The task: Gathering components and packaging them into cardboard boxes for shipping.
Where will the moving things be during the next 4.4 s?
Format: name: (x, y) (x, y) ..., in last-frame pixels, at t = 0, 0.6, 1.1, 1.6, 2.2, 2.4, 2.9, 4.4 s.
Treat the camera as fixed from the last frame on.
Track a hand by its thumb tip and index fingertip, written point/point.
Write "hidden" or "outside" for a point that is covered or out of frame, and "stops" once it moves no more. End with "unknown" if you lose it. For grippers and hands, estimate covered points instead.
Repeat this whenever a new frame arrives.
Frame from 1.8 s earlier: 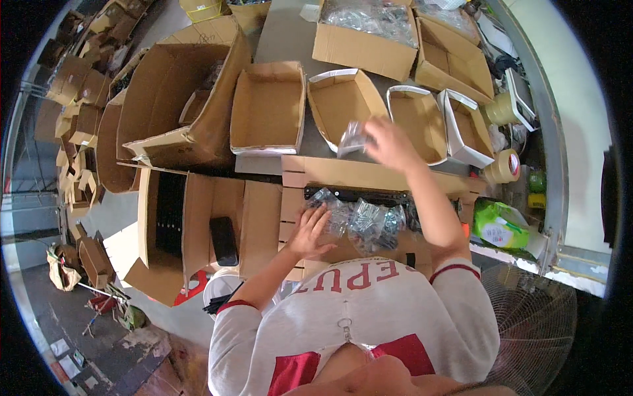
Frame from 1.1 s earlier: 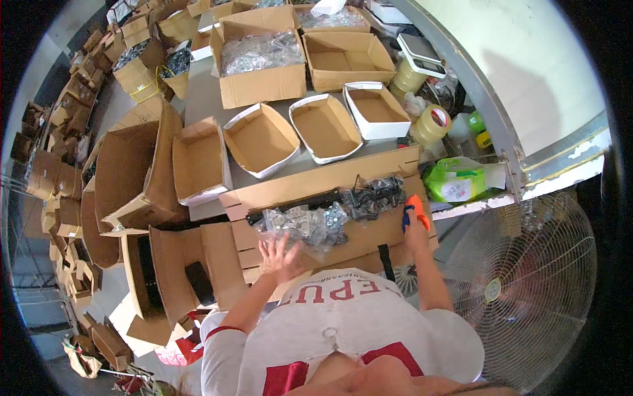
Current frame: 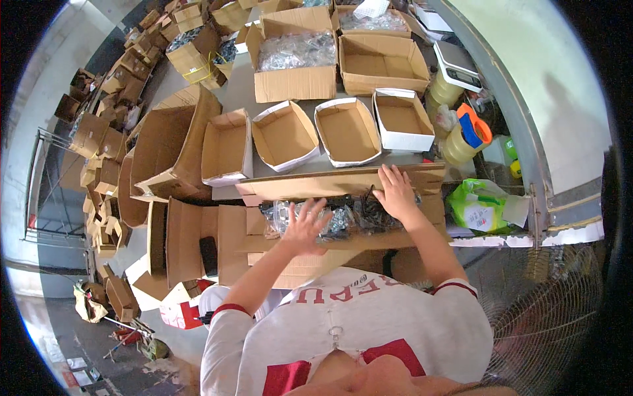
orange and blue tape dispenser: (472, 128) (472, 128) (472, 128) (472, 128) (472, 128) (472, 128) (472, 128) (407, 198)
left hand: (322, 248)/(329, 213) (323, 230)/(317, 185) (325, 237)/(316, 190) (324, 238)/(315, 191) (322, 233)/(319, 212) (323, 221)/(319, 203) (306, 230)/(303, 200) (373, 237)/(384, 216)
right hand: (376, 195)/(382, 171) (380, 219)/(387, 187) (385, 202)/(389, 204) (382, 210)/(383, 209) (386, 235)/(385, 202) (384, 226)/(386, 203) (379, 229)/(384, 194) (403, 183)/(404, 183)

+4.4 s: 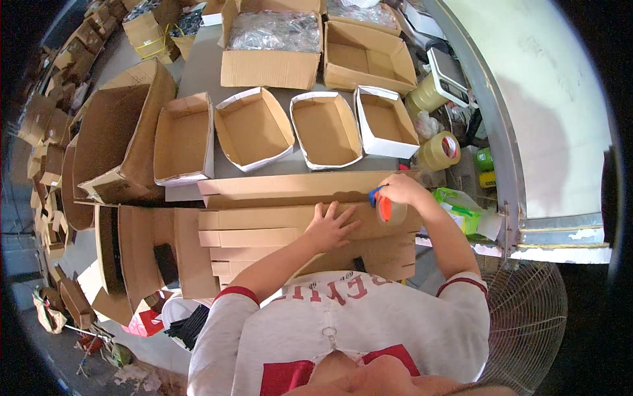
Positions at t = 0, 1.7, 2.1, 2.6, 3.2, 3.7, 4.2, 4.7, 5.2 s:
long cardboard shipping box: (312, 225) (300, 228) (287, 220) (297, 226) (308, 216) (301, 225) (283, 219) (276, 223) (291, 227)
orange and blue tape dispenser: (386, 205) (305, 242) (289, 192) (280, 269) (335, 215) (338, 191) (338, 191) (334, 221) (244, 222)
left hand: (347, 241)/(358, 220) (260, 241)/(272, 221) (264, 240)/(271, 221) (265, 242)/(271, 221) (289, 231)/(297, 198) (249, 216)/(226, 221) (238, 217)/(239, 218) (232, 216)/(231, 215) (213, 214)/(231, 214)
right hand: (381, 189)/(380, 187) (308, 232)/(306, 219) (277, 182)/(285, 187) (280, 267)/(282, 248) (314, 240)/(317, 221) (238, 210)/(229, 201) (222, 206)/(232, 201) (295, 218)/(299, 191) (258, 238)/(248, 215)

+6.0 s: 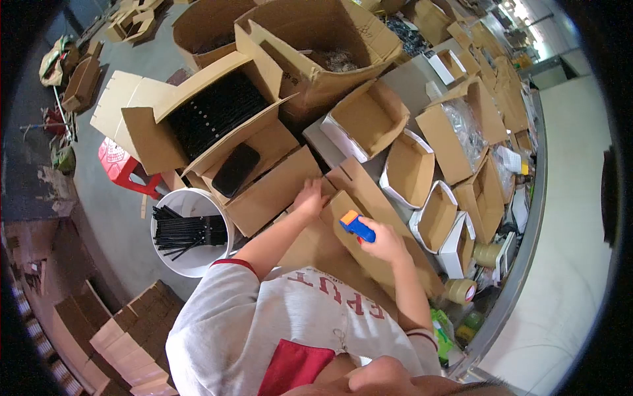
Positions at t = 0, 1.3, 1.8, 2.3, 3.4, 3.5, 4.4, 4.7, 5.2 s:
long cardboard shipping box: (371, 252) (365, 281) (365, 278) (364, 279) (367, 290) (366, 292) (334, 269) (295, 287) (176, 331)
orange and blue tape dispenser: (358, 228) (376, 297) (376, 297) (376, 297) (383, 300) (383, 299) (401, 315) (411, 310) hidden
left hand: (325, 196)/(320, 187) (344, 263)/(362, 253) (388, 299)/(396, 293) (383, 293)/(388, 283) (382, 308)/(383, 301) (376, 314)/(383, 304) (324, 290)/(359, 278) (297, 309)/(330, 286) (196, 340)/(168, 325)
right hand: (365, 241)/(362, 219) (382, 308)/(392, 312) (384, 299)/(384, 302) (385, 301)/(385, 304) (393, 304)/(395, 306) (393, 301)/(395, 303) (388, 316)/(398, 316) (414, 301)/(408, 288) (273, 249)/(274, 248)

